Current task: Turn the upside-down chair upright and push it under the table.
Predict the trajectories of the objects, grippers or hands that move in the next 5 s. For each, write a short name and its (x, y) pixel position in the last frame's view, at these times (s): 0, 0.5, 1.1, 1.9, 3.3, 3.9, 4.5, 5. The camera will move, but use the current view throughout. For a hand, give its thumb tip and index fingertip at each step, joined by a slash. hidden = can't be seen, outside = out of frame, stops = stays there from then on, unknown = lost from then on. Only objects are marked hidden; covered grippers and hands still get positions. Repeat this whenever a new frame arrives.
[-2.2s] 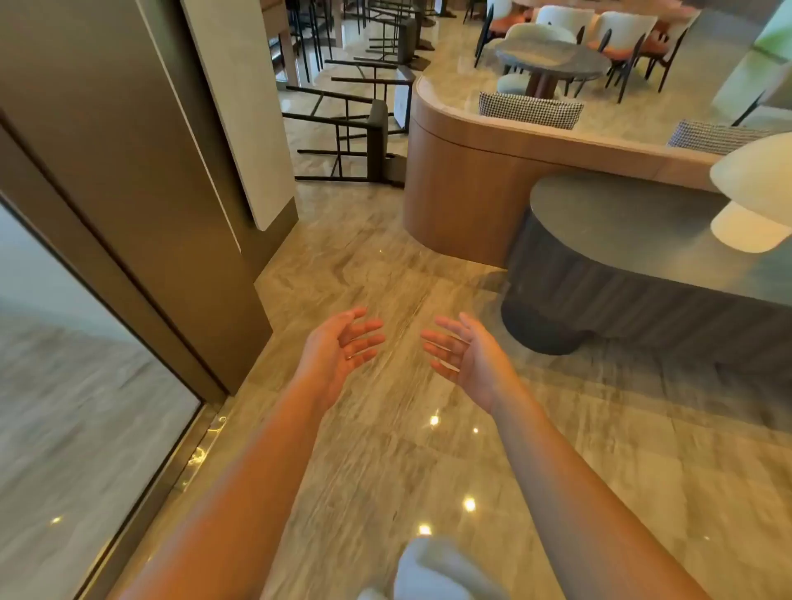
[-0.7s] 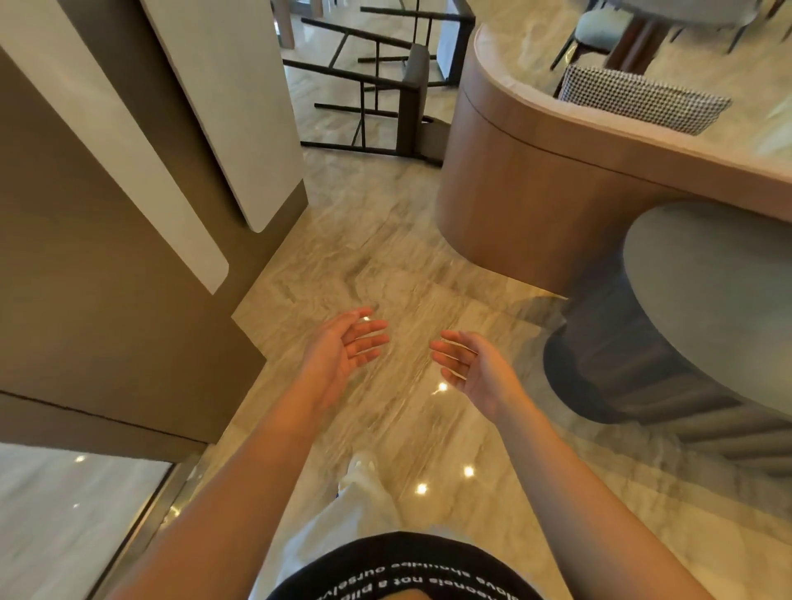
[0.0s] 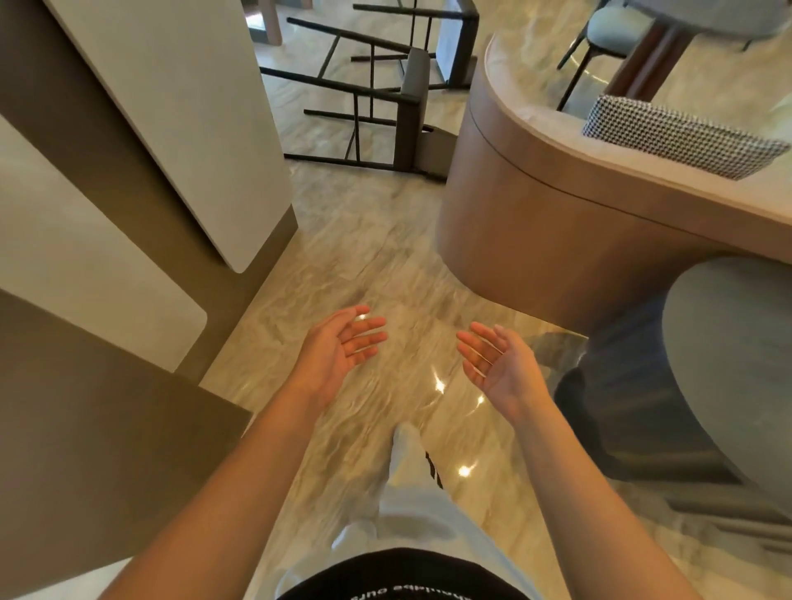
left hand: (355, 312)/(373, 310) (386, 201)/(400, 200) (367, 118)/(379, 119) (385, 42)/(394, 48) outside outside (460, 51)/(464, 55) (453, 111)/(457, 111)
right hand: (489, 329)/(470, 328) (481, 212)/(466, 212) (446, 137)/(434, 138) (450, 61)/(439, 62) outside (485, 2)/(478, 2) (475, 65)/(471, 68) (459, 117)/(457, 116)

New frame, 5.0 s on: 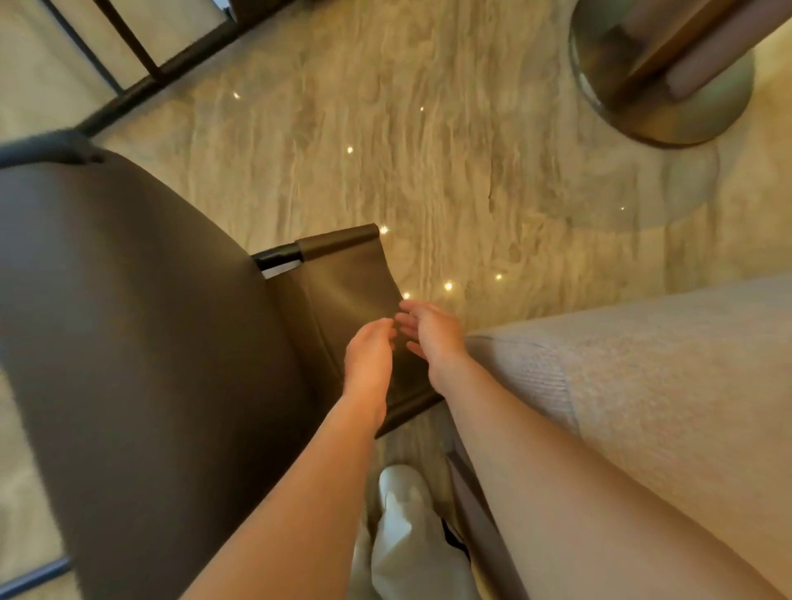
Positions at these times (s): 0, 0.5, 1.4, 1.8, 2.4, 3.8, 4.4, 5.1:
brown leather bar chair with black legs: (155, 371) (155, 371) (214, 332) (78, 388) hidden hidden hidden hidden
left hand: (387, 322)/(401, 317) (378, 308)/(387, 306) (376, 300)/(383, 295) (354, 327)/(362, 309) (205, 428)/(206, 344) unknown

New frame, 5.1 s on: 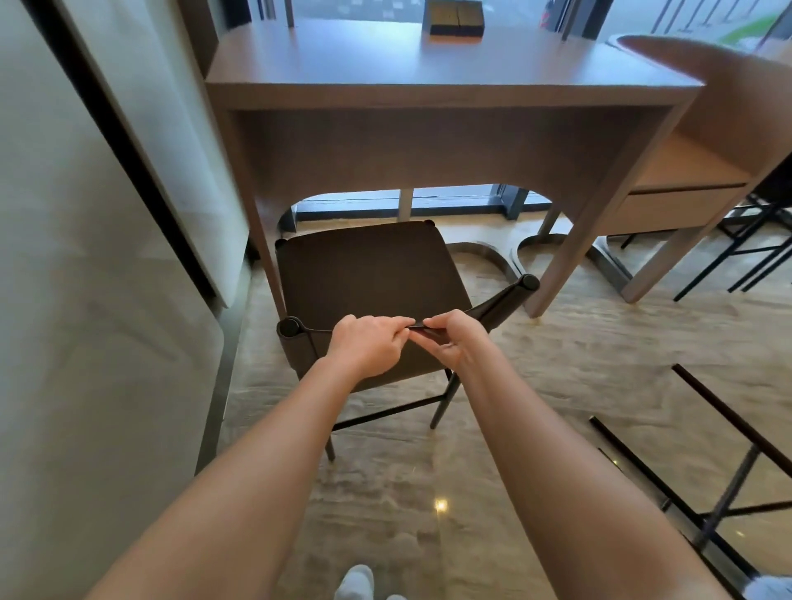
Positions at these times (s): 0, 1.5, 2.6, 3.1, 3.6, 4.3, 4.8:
brown leather bar chair with black legs: (371, 291) (360, 266) (393, 264) (385, 246) (367, 220) (356, 184) (357, 165)
left hand: (408, 323)/(413, 311) (397, 259)/(407, 256) (327, 257)/(339, 278) (321, 234)/(327, 256) (332, 196)/(325, 201) (323, 144)/(318, 152) (316, 128)/(314, 134)
right hand: (424, 328)/(423, 319) (401, 277)/(412, 284) (431, 255)/(430, 261) (426, 254)/(425, 246) (408, 200)/(407, 200) (396, 149)/(395, 154) (386, 133)/(385, 130)

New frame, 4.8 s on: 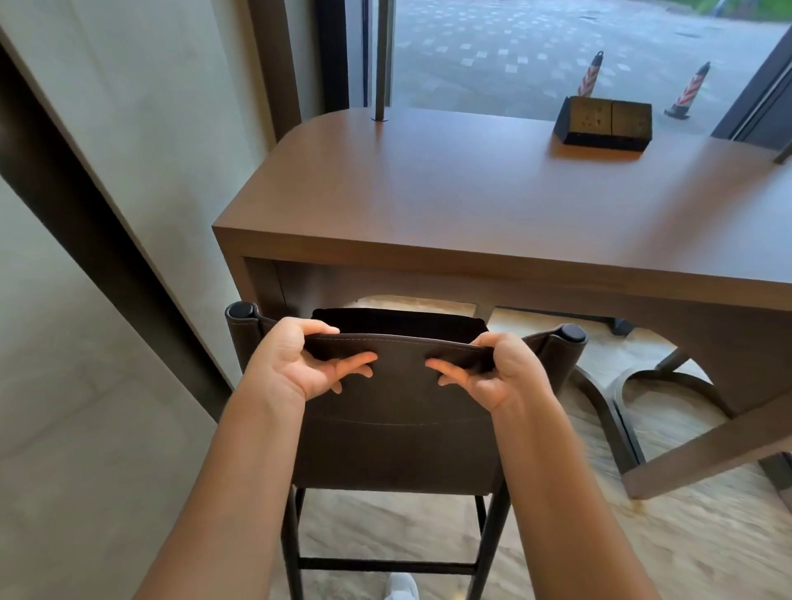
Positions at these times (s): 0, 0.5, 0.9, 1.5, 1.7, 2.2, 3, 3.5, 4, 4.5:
brown leather bar chair with black legs: (398, 402) (396, 406) (405, 393) (421, 372) (425, 373) (413, 367) (410, 369) (411, 366) (431, 354) (431, 354)
left hand: (343, 336)/(343, 331) (344, 326)/(344, 321) (356, 298)/(359, 288) (390, 298)/(399, 278) (394, 300)/(403, 284) (377, 308)/(390, 297) (387, 353)/(395, 337) (383, 343)/(387, 335) (380, 332)/(387, 345) (407, 376)/(425, 385)
right hand: (461, 351)/(462, 340) (460, 341)/(460, 328) (468, 315)/(474, 301) (486, 311)/(490, 308) (492, 317)/(497, 313) (476, 327)/(482, 317) (485, 364)/(482, 345) (485, 347)/(482, 348) (512, 358)/(500, 358) (563, 482)/(535, 453)

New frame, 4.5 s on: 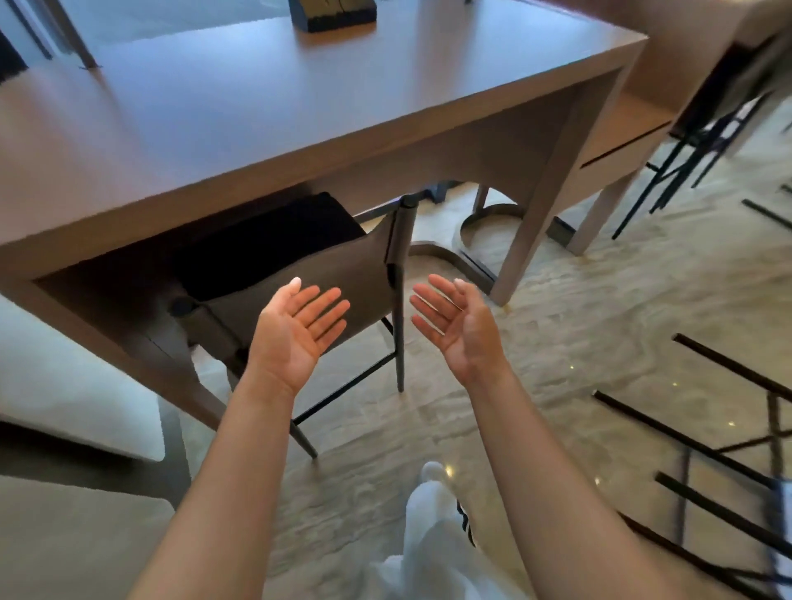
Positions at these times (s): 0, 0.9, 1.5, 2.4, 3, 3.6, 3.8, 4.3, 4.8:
left hand: (303, 282)/(322, 287) outside outside outside outside outside outside outside outside
right hand: (453, 283)/(428, 280) outside outside outside outside outside outside outside outside

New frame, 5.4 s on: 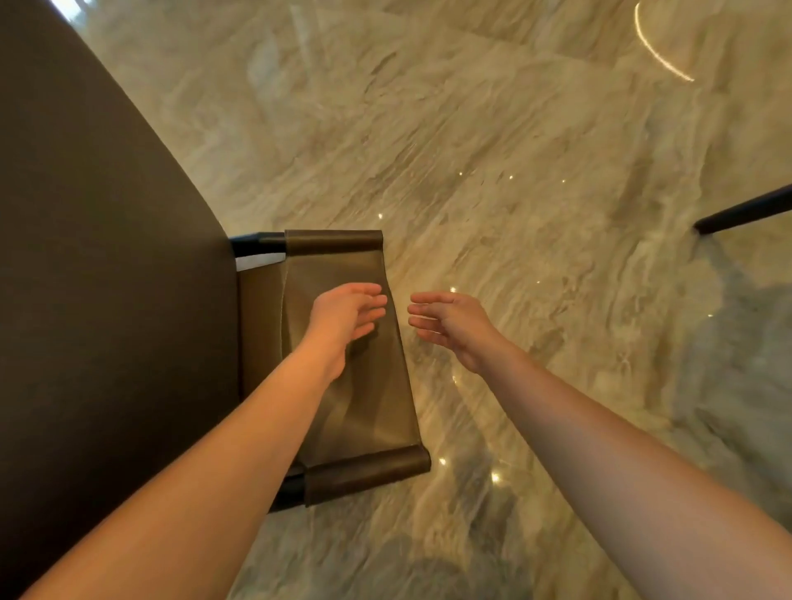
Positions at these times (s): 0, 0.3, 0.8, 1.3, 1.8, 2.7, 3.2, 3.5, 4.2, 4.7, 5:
brown leather bar chair with black legs: (118, 303) (118, 303) (121, 312) (106, 315) (4, 347) hidden hidden hidden hidden hidden hidden
left hand: (365, 297)/(382, 286) (371, 312)/(381, 299) (356, 337)/(375, 312) (361, 343)/(364, 313) (371, 372)/(362, 328) unknown
right hand: (417, 308)/(411, 299) (411, 325)/(401, 322) (396, 335)/(380, 332) (401, 340)/(384, 327) (394, 343)/(376, 334) unknown

